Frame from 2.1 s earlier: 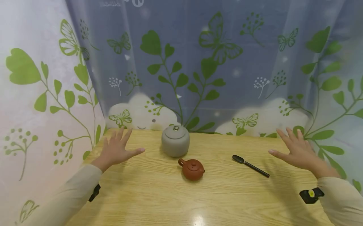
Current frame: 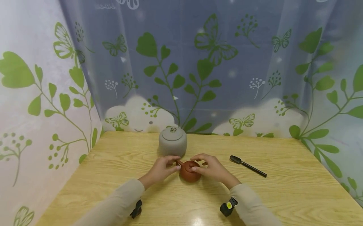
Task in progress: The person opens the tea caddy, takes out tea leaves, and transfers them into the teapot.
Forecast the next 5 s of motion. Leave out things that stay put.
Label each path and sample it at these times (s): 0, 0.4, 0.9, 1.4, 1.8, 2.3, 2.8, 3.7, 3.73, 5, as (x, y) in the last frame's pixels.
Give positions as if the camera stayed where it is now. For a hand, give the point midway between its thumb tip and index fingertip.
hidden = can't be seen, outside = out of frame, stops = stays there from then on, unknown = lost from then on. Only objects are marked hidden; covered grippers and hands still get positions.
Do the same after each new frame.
small red clay teapot lid: (191, 166) (191, 166) (191, 166) (191, 166) (194, 163) (208, 163) (214, 170) stops
left hand: (180, 160) (181, 160) (181, 159) (181, 160) (181, 160) (181, 160) (181, 161) (181, 161) (181, 161) (161, 141)
right hand: (191, 161) (190, 162) (190, 163) (190, 162) (194, 159) (207, 159) (213, 165) (213, 165) (213, 165) (186, 135)

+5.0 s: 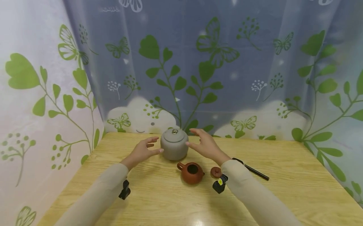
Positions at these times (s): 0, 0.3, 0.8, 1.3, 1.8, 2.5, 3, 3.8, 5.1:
gray tea caddy lid with metal ring: (174, 135) (174, 135) (174, 135) (173, 135) (173, 135) (173, 135) (179, 132) (199, 141) (202, 154)
left hand: (162, 142) (165, 137) (170, 138) stops
right hand: (188, 135) (181, 131) (175, 132) (174, 134) (174, 134) (174, 133) (180, 129) (199, 139) (203, 152)

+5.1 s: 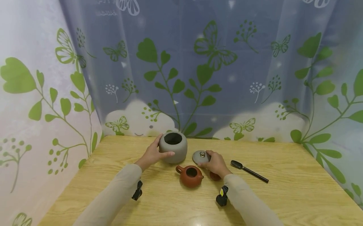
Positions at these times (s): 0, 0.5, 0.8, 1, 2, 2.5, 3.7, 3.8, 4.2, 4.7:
black tea scoop: (249, 171) (249, 171) (249, 171) (249, 171) (249, 171) (249, 171) (249, 171) (249, 171) (249, 168) (245, 161)
right hand: (202, 155) (201, 155) (202, 154) (203, 153) (227, 151) (244, 160) (249, 171) (249, 171) (249, 168) (244, 159)

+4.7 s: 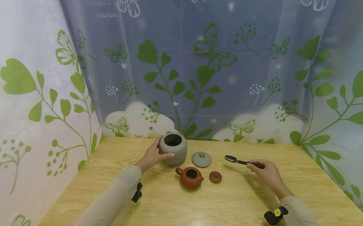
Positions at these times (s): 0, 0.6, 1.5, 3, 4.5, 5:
black tea scoop: (244, 163) (232, 153) (202, 142) (181, 139) stops
right hand: (243, 160) (232, 150) (205, 139) (180, 137) stops

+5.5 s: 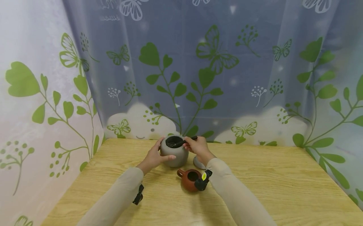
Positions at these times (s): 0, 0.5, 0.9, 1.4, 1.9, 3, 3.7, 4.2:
black tea scoop: (184, 142) (186, 140) (189, 140) (202, 142) (211, 157) (207, 168) (205, 168) (208, 163)
right hand: (185, 138) (189, 136) (195, 135) (206, 139) (215, 152) (209, 160) (206, 161) (209, 156)

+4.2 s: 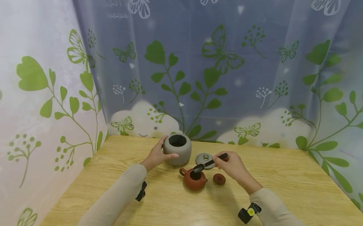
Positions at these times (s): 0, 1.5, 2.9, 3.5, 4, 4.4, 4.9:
black tea scoop: (210, 163) (192, 138) (185, 140) (185, 140) (187, 142) (188, 141) (190, 140)
right hand: (212, 156) (194, 134) (183, 140) (184, 139) (187, 138) (190, 137) (195, 135)

